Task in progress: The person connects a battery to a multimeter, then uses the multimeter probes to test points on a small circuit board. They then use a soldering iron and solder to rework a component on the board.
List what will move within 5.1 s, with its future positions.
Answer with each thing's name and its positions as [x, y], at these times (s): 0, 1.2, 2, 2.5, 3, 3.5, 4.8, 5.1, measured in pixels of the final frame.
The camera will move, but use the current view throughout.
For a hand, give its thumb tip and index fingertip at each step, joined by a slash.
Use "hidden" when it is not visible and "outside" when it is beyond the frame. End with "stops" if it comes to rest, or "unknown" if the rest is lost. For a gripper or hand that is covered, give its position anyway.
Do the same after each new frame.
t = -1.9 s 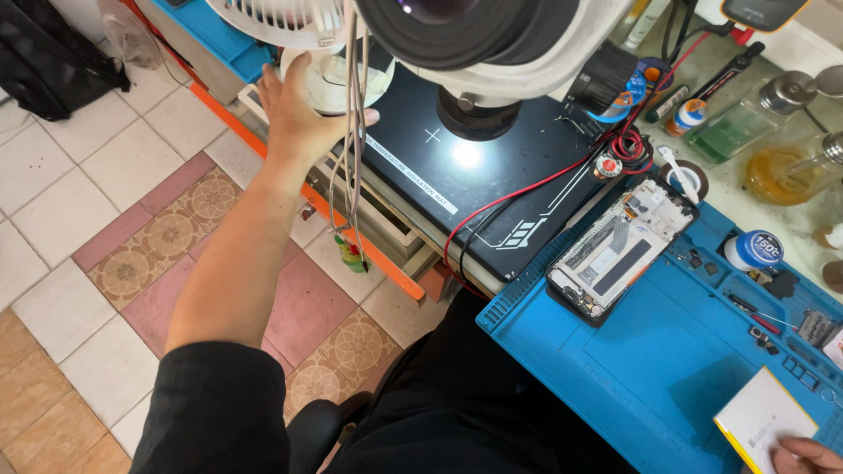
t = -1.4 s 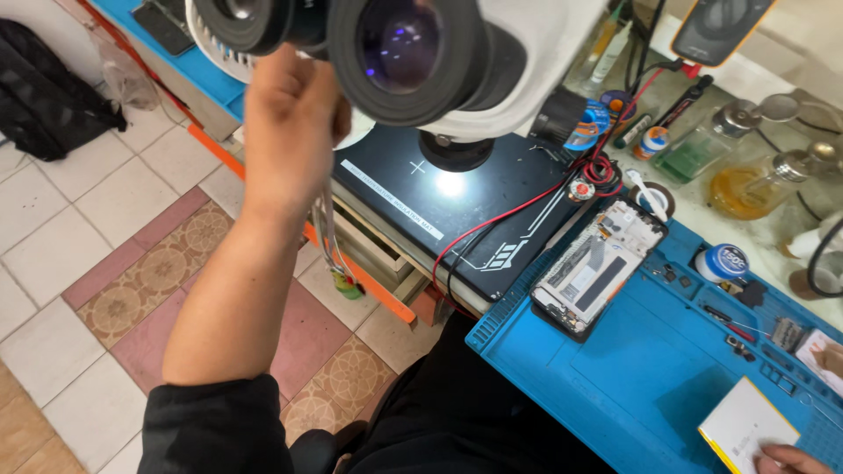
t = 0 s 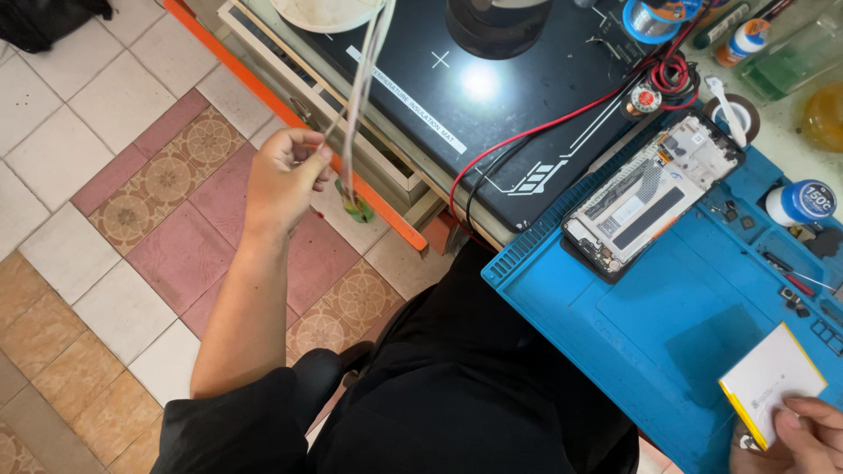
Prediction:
white phone battery with yellow edges: [772, 384] outside outside outside outside [743, 312] [674, 310] [673, 302]
red alligator clip lead: hidden [681, 308] [657, 289] [640, 294] [635, 296] [629, 294] hidden hidden
left hand: [327, 149]/[324, 141] [677, 321]/[694, 297] [659, 303]/[665, 278] [643, 303]/[646, 281] [636, 310]/[639, 284] [621, 268]/[646, 279] [405, 257]/[390, 242] [393, 256]/[388, 256]
right hand: [786, 415]/[792, 410] [840, 381]/outside outside outside outside [750, 349]/[751, 300] [669, 342]/[682, 311] [669, 335]/[680, 304]

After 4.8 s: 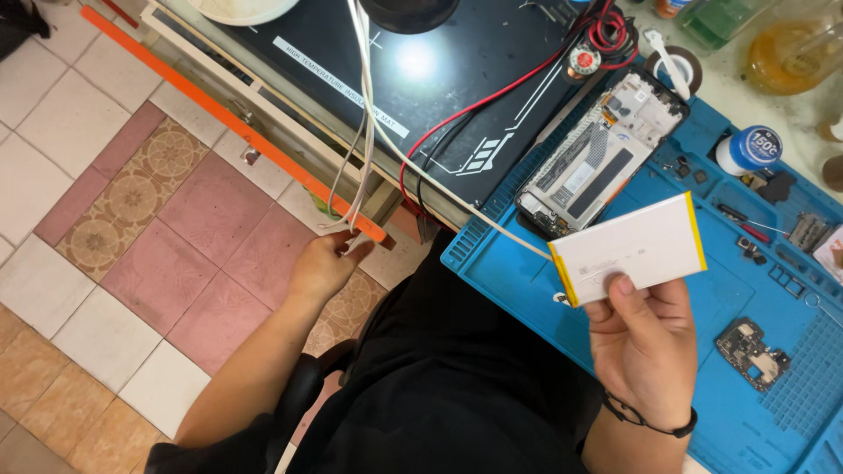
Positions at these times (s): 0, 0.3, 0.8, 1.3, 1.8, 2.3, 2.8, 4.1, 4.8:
white phone battery with yellow edges: [627, 249] [624, 241] [603, 252] [594, 247] [613, 223] [601, 171] [629, 148] [629, 98] [634, 94]
red alligator clip lead: hidden hidden hidden hidden hidden [652, 206] [684, 193] [654, 229] [640, 236]
black alligator clip lead: hidden [339, 248] [508, 224] [547, 233] [579, 240] [605, 246] [665, 250] hidden hidden
left hand: [369, 246]/[354, 233] [357, 248]/[354, 248] [484, 229]/[479, 206] [574, 218]/[582, 197] [555, 183]/[580, 209] [598, 193]/[603, 171] [628, 171]/[639, 154] [636, 146]/[630, 105] [633, 144]/[629, 104]
right hand: [626, 282]/[635, 248] [625, 275]/[631, 242] [601, 283]/[611, 239] [602, 274]/[599, 236] [621, 258]/[622, 218] [617, 260]/[608, 236] [661, 258]/[676, 235] [666, 236]/[654, 224] [654, 251]/[645, 229]

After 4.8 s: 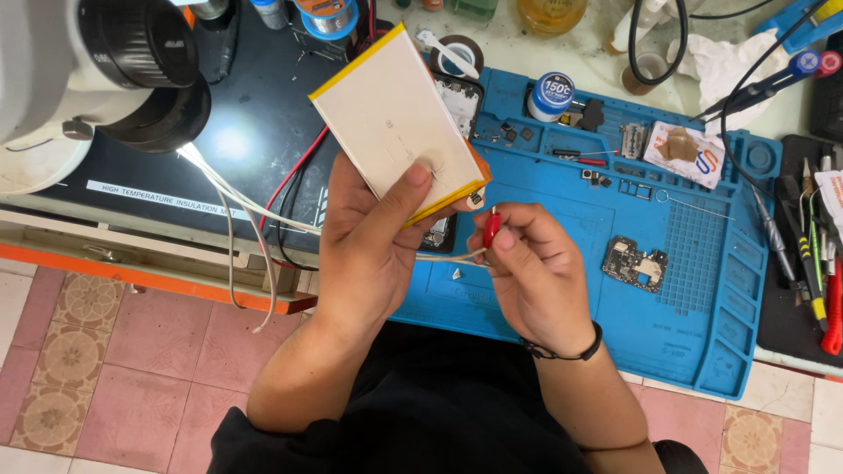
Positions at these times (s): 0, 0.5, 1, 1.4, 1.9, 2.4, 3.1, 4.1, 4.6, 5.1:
white phone battery with yellow edges: [398, 125] [395, 128] [391, 134] [394, 143] [394, 147] [370, 133] [349, 157] [356, 170] [359, 173] [362, 178]
red alligator clip lead: [491, 228] [484, 231] [477, 225] [471, 228] [467, 229] [451, 217] [430, 255] stops
black alligator clip lead: hidden hidden hidden hidden hidden [487, 265] [482, 245] [444, 250] stops
left hand: [414, 171]/[405, 131] [412, 178]/[401, 136] [414, 182]/[399, 145] [415, 191]/[395, 148] [416, 194]/[396, 154] [388, 176]/[372, 141] [368, 201]/[366, 155] [378, 213]/[365, 169] [380, 215]/[370, 177] [383, 218]/[373, 180]
right hand: [506, 238]/[494, 219] [493, 244]/[486, 224] [485, 238]/[480, 221] [479, 240]/[474, 224] [478, 242]/[472, 226] [496, 235]/[471, 218] [486, 262]/[481, 234] [451, 262]/[447, 247] stops

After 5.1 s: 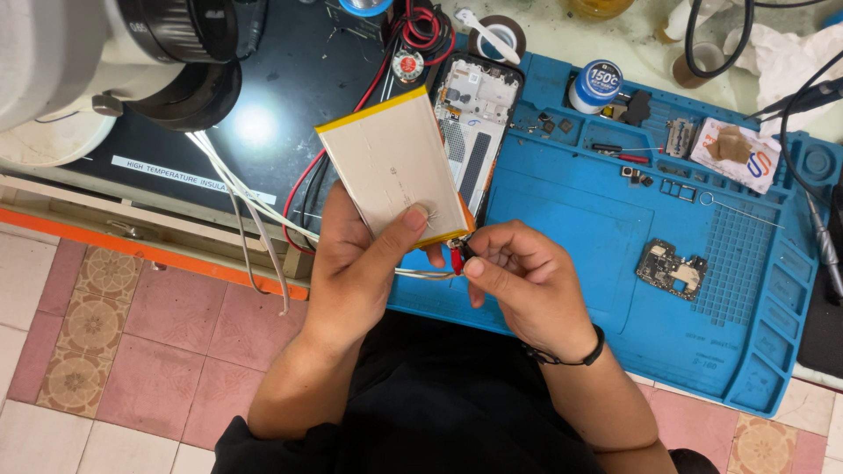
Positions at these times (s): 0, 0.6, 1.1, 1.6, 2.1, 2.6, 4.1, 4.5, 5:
white phone battery with yellow edges: [393, 171] [395, 174] [315, 188] [283, 147] [289, 155] [319, 145] stops
red alligator clip lead: [456, 259] [456, 261] [357, 279] [318, 231] [316, 227] [347, 220] stops
black alligator clip lead: [468, 252] [466, 252] [370, 279] [329, 232] [328, 229] [338, 221] stops
small black circuit board: [672, 270] [672, 270] [672, 270] [672, 270] [672, 270] [672, 270] [631, 218] [637, 209] [641, 208]
left hand: [412, 215]/[404, 174] [414, 216]/[403, 176] [322, 218]/[326, 188] [295, 167]/[296, 142] [292, 169]/[262, 153] [428, 370]/[439, 314] [620, 244]/[659, 162] [625, 231]/[653, 151] [624, 227]/[632, 128]
right hand: [474, 263]/[473, 249] [472, 263]/[468, 249] [494, 274]/[473, 254] [506, 278]/[483, 266] [532, 291]/[508, 277] [693, 312]/[727, 254] [658, 252]/[692, 198] [667, 244]/[707, 188] [667, 244]/[708, 187]

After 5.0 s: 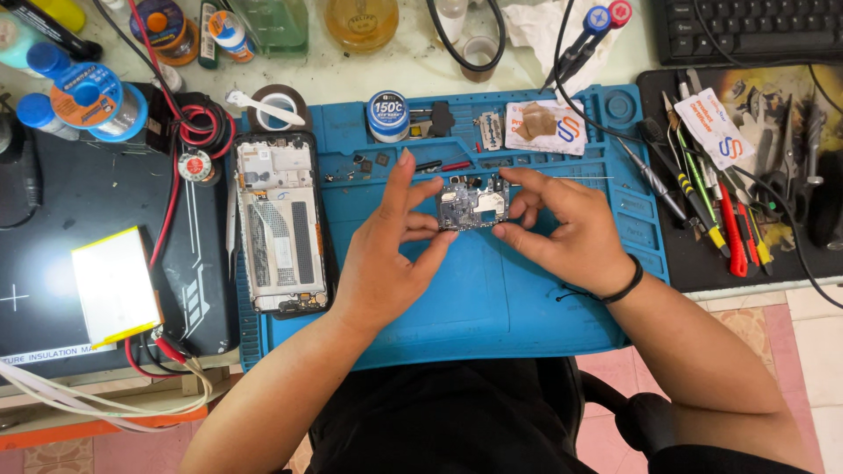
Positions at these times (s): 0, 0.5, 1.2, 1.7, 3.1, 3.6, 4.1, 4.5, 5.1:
small black circuit board: [473, 204] [496, 208] [600, 211] [604, 215] [466, 249] [466, 246] [460, 232] [461, 231] [472, 219]
left hand: [451, 238]/[402, 154] [469, 260]/[386, 152] [556, 319]/[388, 154] [552, 327]/[352, 173] [450, 287]/[413, 181] [447, 287]/[413, 187] [442, 269]/[398, 175] [443, 262]/[392, 171] [443, 250]/[430, 215]
right hand: [499, 234]/[504, 173] [531, 245]/[542, 169] [635, 285]/[716, 181] [638, 291]/[731, 187] outside outside unknown

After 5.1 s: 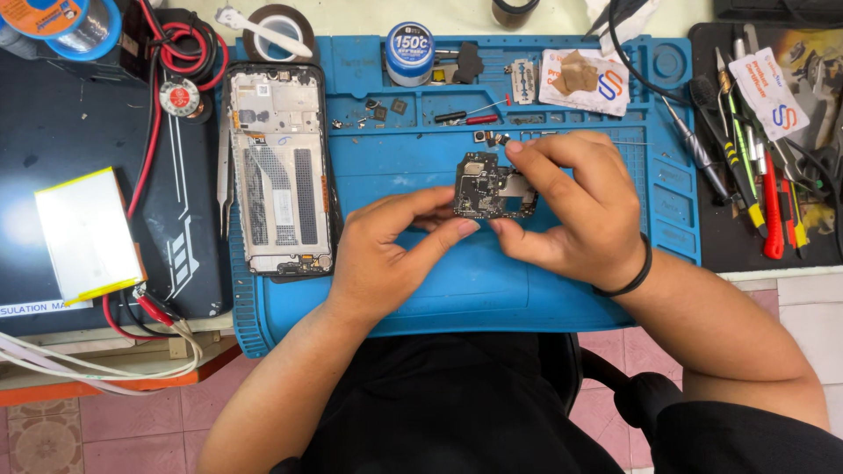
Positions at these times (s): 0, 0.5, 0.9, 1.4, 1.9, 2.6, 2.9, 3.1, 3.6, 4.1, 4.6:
left hand: [468, 229]/[456, 187] [470, 231]/[453, 171] [469, 235]/[459, 175] [470, 237]/[459, 177] [468, 234]/[457, 176] [466, 232]/[455, 178] [466, 233]/[453, 178] [466, 234]/[453, 177] [468, 236]/[452, 177] [476, 244]/[440, 159] [475, 244]/[449, 165]
right hand: [488, 213]/[514, 149] [491, 215]/[540, 145] [490, 218]/[544, 150] [490, 219]/[541, 152] [490, 218]/[539, 154] [491, 217]/[536, 158] [490, 219]/[534, 157] [491, 221]/[532, 159] [491, 222]/[532, 158] [492, 225]/[528, 159] [490, 230]/[523, 157]

